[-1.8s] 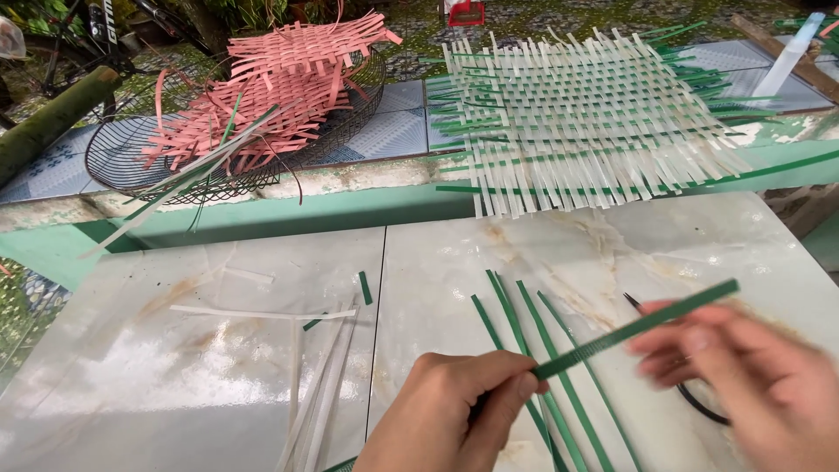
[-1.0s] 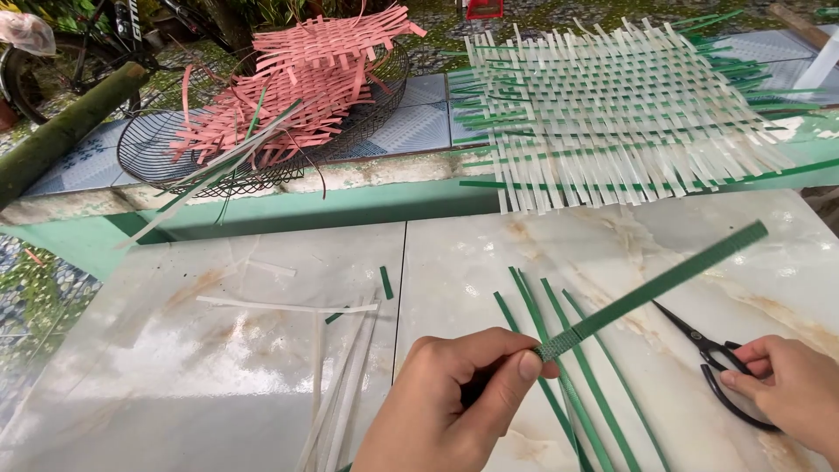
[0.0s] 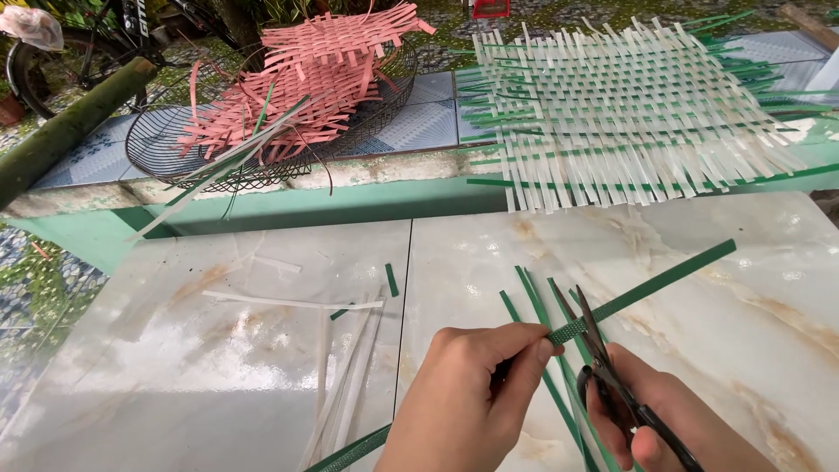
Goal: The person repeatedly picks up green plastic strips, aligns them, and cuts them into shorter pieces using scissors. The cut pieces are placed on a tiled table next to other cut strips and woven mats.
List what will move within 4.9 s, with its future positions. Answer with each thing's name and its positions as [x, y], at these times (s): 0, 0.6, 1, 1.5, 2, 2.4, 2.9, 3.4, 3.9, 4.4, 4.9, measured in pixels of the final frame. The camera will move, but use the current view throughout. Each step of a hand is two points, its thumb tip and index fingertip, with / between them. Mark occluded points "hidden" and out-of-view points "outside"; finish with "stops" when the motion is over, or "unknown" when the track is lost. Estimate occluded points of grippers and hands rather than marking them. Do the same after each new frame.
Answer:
black scissors: [604, 370] [600, 374] [590, 382] [584, 383] [584, 384] [584, 378] [601, 379] [715, 346] [703, 347] [712, 354] [712, 354]
green plastic strip: [511, 361] [502, 368] [488, 367] [475, 376] [468, 372] [461, 384] [395, 423] [364, 431] [365, 433] [441, 443] [457, 458]
green plastic strip: [551, 340] [547, 346] [533, 345] [515, 358] [508, 353] [501, 364] [395, 423] [364, 431] [365, 433] [441, 443] [457, 454]
left hand: [544, 344]/[519, 389] [543, 352]/[504, 395] [529, 353]/[508, 388] [527, 356]/[497, 393] [522, 348]/[521, 389] [531, 353]/[510, 391] [544, 361]/[528, 401] [503, 358]/[513, 386] [506, 358]/[518, 390] [571, 408]/[591, 436] [603, 447]/outside
right hand: [598, 358]/[603, 437] [629, 387]/[594, 371] [565, 395]/[592, 425] [551, 398]/[573, 423] [555, 387]/[579, 425] [562, 389]/[596, 421] [571, 384]/[625, 413] [725, 380]/[740, 368] [730, 368]/[742, 343] [651, 441]/[617, 387] [662, 466]/[649, 420]

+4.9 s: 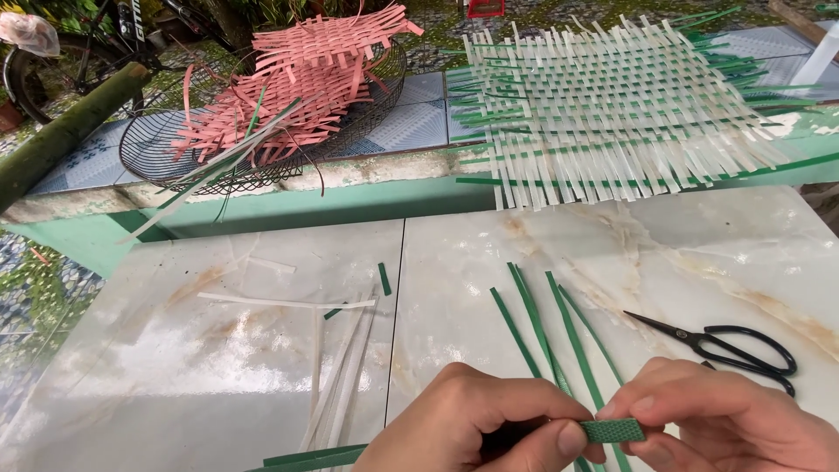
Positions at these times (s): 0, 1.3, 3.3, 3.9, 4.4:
green plastic strip: [446, 443] [441, 408] [572, 386] [554, 363] [604, 264]
green plastic strip: [446, 439] [441, 403] [572, 386] [554, 358] [615, 234]
left hand: [582, 427]/[597, 454] [559, 399]/[577, 415] [503, 384]/[548, 394] [546, 364]/[542, 350] [495, 322]/[465, 275]
right hand: [643, 448]/[630, 404] [648, 405]/[664, 385] [686, 422]/[661, 368] [696, 403]/[659, 432] [685, 398]/[631, 383]

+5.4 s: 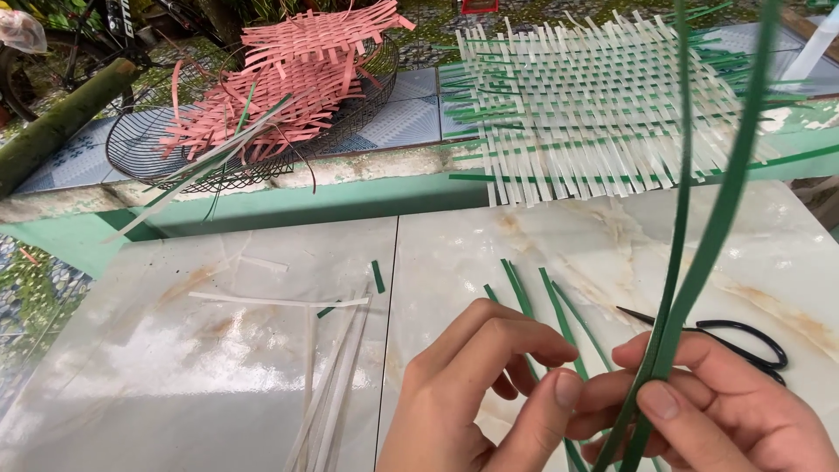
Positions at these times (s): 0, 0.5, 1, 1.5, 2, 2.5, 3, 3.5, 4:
green plastic strip: [679, 243] [585, 242] [465, 239] [563, 228] [534, 224] [516, 229] [511, 353] [413, 232] [442, 279]
green plastic strip: [714, 236] [601, 237] [532, 252] [599, 227] [560, 220] [553, 223] [515, 307] [495, 356] [403, 412]
left hand: [573, 370]/[572, 362] [597, 389]/[596, 356] [607, 397]/[569, 388] [600, 390]/[588, 375] [558, 377]/[557, 375] [474, 310]/[484, 301] [524, 350]/[527, 359] [391, 279]/[403, 283] [441, 296]/[455, 306]
right hand: [624, 351]/[586, 334] [595, 382]/[564, 361] [601, 409]/[565, 414] [601, 402]/[585, 423] [583, 385]/[579, 432] [589, 384]/[561, 409] [629, 366]/[604, 372] [544, 418]/[532, 410] [728, 360]/[725, 332]

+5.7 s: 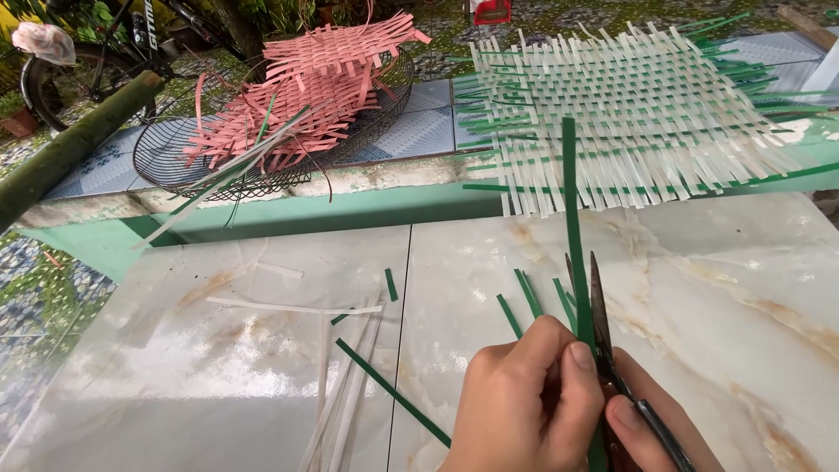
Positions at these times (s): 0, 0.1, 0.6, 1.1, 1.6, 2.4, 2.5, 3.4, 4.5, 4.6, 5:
black scissors: [607, 371] [608, 371] [613, 370] [647, 342] [736, 323] [749, 339] [749, 339] [746, 348] [738, 354] [737, 355] [744, 387]
green plastic strip: [583, 315] [584, 315] [589, 319] [584, 310] [499, 357] outside outside stops
green plastic strip: [422, 420] [422, 420] [422, 420] [422, 420] [422, 420] [422, 420] [422, 420] outside outside outside outside
left hand: [582, 349]/[557, 389] [582, 351]/[556, 391] [590, 352]/[565, 392] [581, 345]/[565, 383] [491, 322]/[487, 348] [391, 437]/[380, 424] [402, 439]/[383, 433] outside outside outside outside
right hand: [603, 402]/[566, 401] [604, 401]/[569, 405] [607, 396]/[587, 393] [648, 360]/[612, 383] [713, 341]/[747, 345] [716, 353]/[752, 347] [714, 354]/[751, 348] [707, 360]/[739, 357] [703, 365]/[732, 364] [703, 369]/[730, 367] [713, 401]/[711, 391]

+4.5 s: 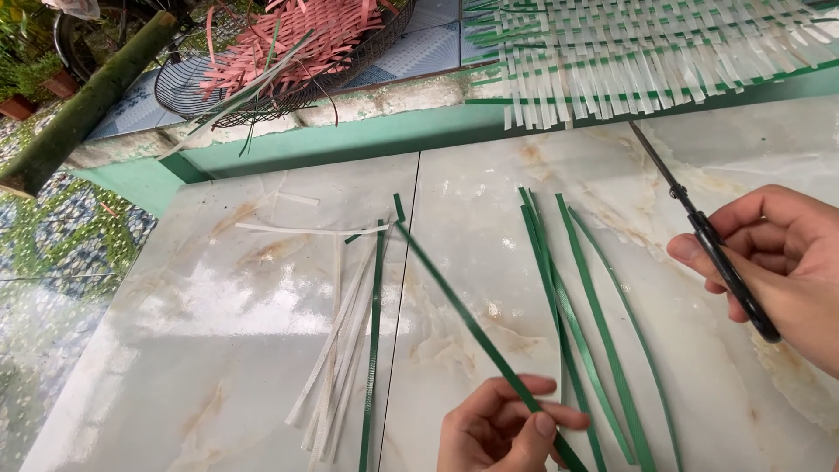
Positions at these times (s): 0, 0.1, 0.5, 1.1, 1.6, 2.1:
black scissors: [696, 220] [694, 220] [684, 241] [657, 235] [631, 258] [620, 248]
green plastic strip: [498, 361] [495, 335] [483, 292] [442, 111] [389, 126] [411, 124]
left hand: [553, 402]/[554, 387] [554, 389]/[555, 363] [574, 357]/[547, 351] [546, 212]/[578, 219] [571, 237]/[549, 252] [523, 219]/[543, 237]
right hand: [672, 245]/[704, 245] [671, 247]/[701, 246] [673, 271]/[676, 266] [597, 297]/[627, 273] [585, 307]/[606, 282] [571, 295]/[590, 275]

